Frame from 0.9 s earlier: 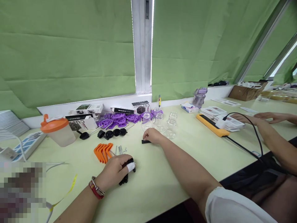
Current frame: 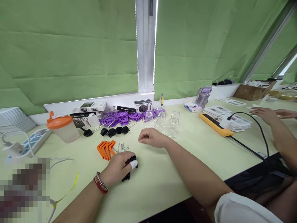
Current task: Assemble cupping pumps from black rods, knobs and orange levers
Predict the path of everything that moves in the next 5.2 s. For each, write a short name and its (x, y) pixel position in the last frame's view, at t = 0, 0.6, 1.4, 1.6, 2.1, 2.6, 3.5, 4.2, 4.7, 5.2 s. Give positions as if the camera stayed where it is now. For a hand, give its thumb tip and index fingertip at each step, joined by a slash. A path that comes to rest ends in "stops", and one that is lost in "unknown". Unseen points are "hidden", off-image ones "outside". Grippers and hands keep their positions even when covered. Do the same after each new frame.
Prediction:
black plastic pump tube: (149, 140) (149, 140) (149, 140) (149, 140) (149, 140) (149, 140) (149, 140) (147, 140) (138, 150) (137, 161)
black plastic pump tube: (134, 159) (134, 159) (136, 157) (136, 158) (135, 158) (135, 159) (135, 168) (133, 168) (133, 168) hidden
small metal spring: (138, 142) (135, 155) hidden hidden hidden hidden hidden hidden hidden hidden
small metal spring: hidden (150, 134) (151, 132) (151, 131) (137, 151) (137, 154) hidden hidden hidden hidden
left hand: (136, 162)/(133, 166) (137, 160)/(135, 163) (137, 160)/(136, 163) (137, 161)/(136, 163) (137, 161)/(135, 163) (138, 161)/(136, 163) (130, 177)/(132, 155) (134, 172)/(133, 156) (134, 156)/(137, 146) (139, 162)/(137, 167)
right hand: (140, 141)/(140, 142) (137, 156)/(135, 157) (151, 134)/(150, 132) (153, 133)/(150, 131) (137, 149)/(137, 144) (138, 158)/(136, 156) (134, 159)/(135, 159) (151, 143)/(149, 139) (143, 154)/(141, 151) (149, 137)/(147, 137)

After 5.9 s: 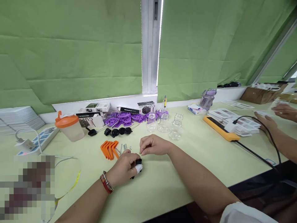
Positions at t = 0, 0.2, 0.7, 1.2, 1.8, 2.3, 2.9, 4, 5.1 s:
black plastic pump tube: (139, 162) (138, 162) (138, 161) (138, 161) (138, 161) (139, 161) (138, 162) (142, 167) (138, 162)
small metal spring: hidden hidden (152, 139) (149, 138) (140, 154) (143, 155) (140, 160) hidden hidden
left hand: (139, 166)/(138, 168) (139, 166)/(137, 168) (140, 165)/(140, 166) (140, 166)/(140, 166) (140, 166)/(137, 167) (140, 166)/(138, 168) (141, 166)/(137, 168) (121, 177)/(132, 159) (117, 145)/(118, 141)
right hand: (141, 155)/(140, 154) (140, 163)/(138, 161) (152, 133)/(149, 133) (149, 140)/(146, 140) (142, 157)/(140, 152) (144, 159)/(142, 155) (143, 169)/(139, 163) (140, 160)/(142, 158) (117, 197)/(117, 169)

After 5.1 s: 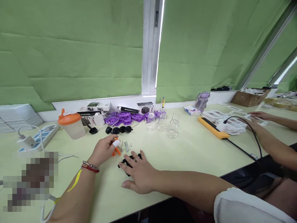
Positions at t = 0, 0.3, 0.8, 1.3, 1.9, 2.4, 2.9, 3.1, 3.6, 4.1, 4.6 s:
black plastic pump tube: (140, 156) (142, 154) (155, 141) (157, 135) hidden hidden (154, 137) stops
group of black pump tubes: (128, 162) (131, 159) (144, 144) (146, 137) stops
left hand: (119, 141)/(119, 138) (118, 142)/(119, 139) (116, 141)/(117, 139) (118, 142)/(119, 141) (118, 142)/(119, 142) (107, 139)/(108, 137) (98, 145)/(98, 144) (97, 147)/(97, 146) (100, 145)/(96, 142) (98, 149)/(94, 143) (99, 150)/(94, 144)
right hand: (122, 186)/(119, 163) (127, 179)/(124, 161) (143, 150)/(141, 142) (144, 143)/(143, 134) (143, 143)/(142, 134) (143, 144)/(142, 133) (151, 139)/(156, 129) (154, 144)/(159, 135) stops

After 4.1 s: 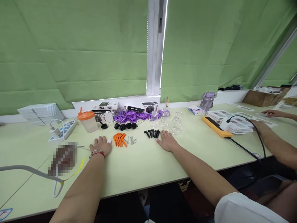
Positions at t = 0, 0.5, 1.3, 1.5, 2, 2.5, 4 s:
black pump knob with rod: (134, 126) (134, 126) (134, 126) (134, 126) (116, 134) (112, 135) (131, 140)
orange lever: (123, 139) (123, 139) (123, 139) (123, 139) (121, 135) (126, 134) (142, 137)
left hand: (109, 141)/(105, 137) (109, 142)/(105, 138) (108, 142)/(107, 139) (107, 140)/(108, 139) (116, 127)/(116, 130) (110, 128)/(112, 130) (138, 144)/(136, 138)
right hand: (156, 139)/(161, 131) (156, 139)/(161, 132) (136, 127)/(136, 127) (138, 126)/(137, 126) (122, 143)/(122, 141) (131, 138)/(132, 140) (148, 144)/(149, 146)

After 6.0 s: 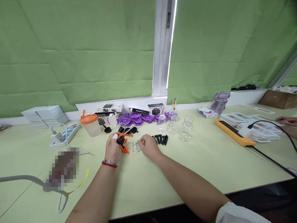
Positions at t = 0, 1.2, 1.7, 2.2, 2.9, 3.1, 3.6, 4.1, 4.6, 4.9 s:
black pump knob with rod: (121, 141) (148, 154) (148, 154) (145, 151) (134, 142) (134, 141) (137, 145) (131, 144) stops
orange lever: (124, 135) (153, 149) (151, 150) (144, 148) (138, 136) (138, 134) (141, 137) (133, 134) stops
thin metal pin: (138, 143) (148, 141) (147, 142) hidden hidden hidden hidden hidden hidden hidden
left hand: (119, 135)/(120, 134) (148, 144)/(151, 147) (148, 145)/(151, 147) (145, 142)/(146, 147) (132, 138)/(136, 135) (131, 137)/(135, 135) (136, 137)/(139, 141) (133, 137)/(132, 141) stops
right hand: (139, 141)/(141, 144) (147, 134)/(147, 137) (146, 136)/(146, 138) (143, 143)/(141, 147) (145, 139)/(146, 141) (139, 146)/(138, 148) (142, 148)/(142, 154) (158, 133)/(157, 135) (164, 140)/(168, 141) (167, 141)/(170, 141)

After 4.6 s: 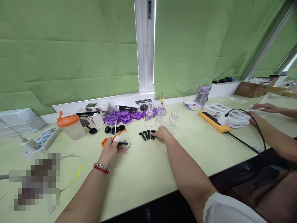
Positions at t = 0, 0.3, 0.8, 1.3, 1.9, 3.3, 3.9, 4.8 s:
black plastic pump tube: (154, 134) (156, 134) (157, 132) (135, 139) (132, 145) (123, 145) (124, 146) (126, 148)
black pump knob with rod: (119, 143) (119, 143) (119, 143) (118, 143) (122, 145) hidden (117, 132) (120, 136)
right hand: (152, 135)/(157, 136) (155, 136)/(158, 136) (156, 133)/(158, 133) (138, 142)/(137, 139) (136, 147)/(133, 147) (128, 148)/(128, 148) (124, 147)/(125, 146) (124, 144)/(125, 147)

